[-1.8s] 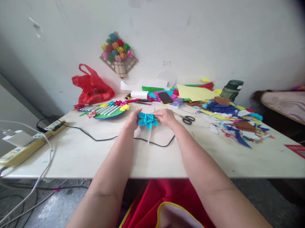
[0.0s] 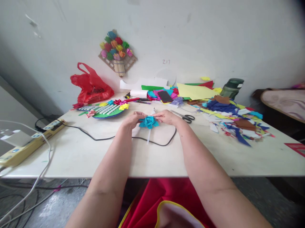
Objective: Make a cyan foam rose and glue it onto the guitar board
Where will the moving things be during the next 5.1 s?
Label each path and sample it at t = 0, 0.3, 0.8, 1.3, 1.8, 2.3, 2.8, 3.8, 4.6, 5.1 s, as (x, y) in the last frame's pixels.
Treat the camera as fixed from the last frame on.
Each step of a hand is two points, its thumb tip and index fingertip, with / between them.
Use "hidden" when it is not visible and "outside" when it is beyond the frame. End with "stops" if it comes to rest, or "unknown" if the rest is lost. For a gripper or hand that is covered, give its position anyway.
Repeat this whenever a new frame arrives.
cyan foam rose: (149, 122) (148, 121) (147, 121) (149, 119) (150, 119) (149, 119) (149, 118) (149, 116) stops
left hand: (147, 117)/(146, 118) (146, 115)/(146, 116) (145, 113)/(146, 115) (147, 117)/(149, 115) (150, 118)/(149, 114) (150, 117)/(148, 114) (150, 118)/(149, 113) stops
right hand: (156, 119)/(150, 116) (155, 118)/(151, 114) (154, 117)/(150, 114) (156, 116)/(152, 112) (157, 115)/(151, 112) (156, 115)/(150, 112) (156, 115)/(150, 112) (155, 113)/(152, 108) (155, 112)/(152, 111) (155, 112)/(152, 111)

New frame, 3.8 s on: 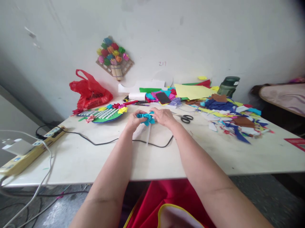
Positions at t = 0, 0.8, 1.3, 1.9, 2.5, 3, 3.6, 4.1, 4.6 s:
cyan foam rose: (147, 118) (147, 118) (147, 117) (147, 117) (142, 115) stops
white hot glue gun: hidden hidden hidden hidden (154, 118) (154, 118) (155, 118) (161, 104) (157, 107)
left hand: (147, 119)/(146, 114) (147, 119)/(146, 113) (147, 119)/(147, 113) (147, 119)/(146, 113) (142, 116)/(141, 111) stops
right hand: (153, 115)/(150, 110) (153, 114)/(150, 113) (153, 113)/(150, 113) (153, 113)/(150, 113) (163, 113)/(161, 112) (168, 113)/(167, 111) (159, 120)/(160, 116) (159, 112)/(160, 111) (156, 115)/(158, 114)

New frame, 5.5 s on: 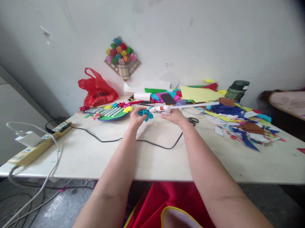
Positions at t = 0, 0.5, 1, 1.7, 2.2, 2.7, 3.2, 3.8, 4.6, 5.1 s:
cyan foam rose: (146, 115) (146, 114) (146, 113) (144, 112) (150, 114) (153, 117) (155, 119) stops
white hot glue gun: (161, 110) (161, 109) (165, 109) (170, 109) (159, 120) (159, 120) hidden hidden hidden hidden
left hand: (146, 116)/(146, 110) (146, 115)/(146, 110) (146, 115)/(145, 109) (144, 113)/(141, 108) (149, 115)/(147, 110) (152, 118)/(152, 113) (154, 120)/(156, 115) (154, 120)/(155, 114) stops

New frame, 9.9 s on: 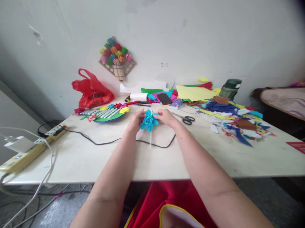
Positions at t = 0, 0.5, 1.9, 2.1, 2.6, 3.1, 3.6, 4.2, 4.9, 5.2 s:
cyan foam rose: (149, 120) (151, 121) (145, 116) (144, 116) (148, 119) (149, 121) (150, 122) (150, 120) (153, 120) (153, 121)
thin wooden stick: hidden hidden (161, 106) (167, 112) (165, 109) (163, 106) (156, 110) (157, 114) (153, 106) (154, 107)
left hand: (144, 110)/(146, 113) (146, 113)/(146, 115) (139, 110)/(137, 113) (139, 110)/(137, 113) (144, 111)/(143, 115) (147, 113)/(145, 117) (148, 114)/(146, 118) (145, 112)/(144, 115) (149, 116)/(148, 117) (146, 113)/(146, 116)
right hand: (153, 116)/(156, 118) (153, 115)/(156, 116) (168, 108)/(166, 109) (173, 113)/(171, 114) (171, 121)/(174, 118) (169, 110)/(168, 112) (158, 110)/(158, 114) (155, 117)/(159, 118) (156, 117)/(160, 117) (156, 116)/(161, 116)

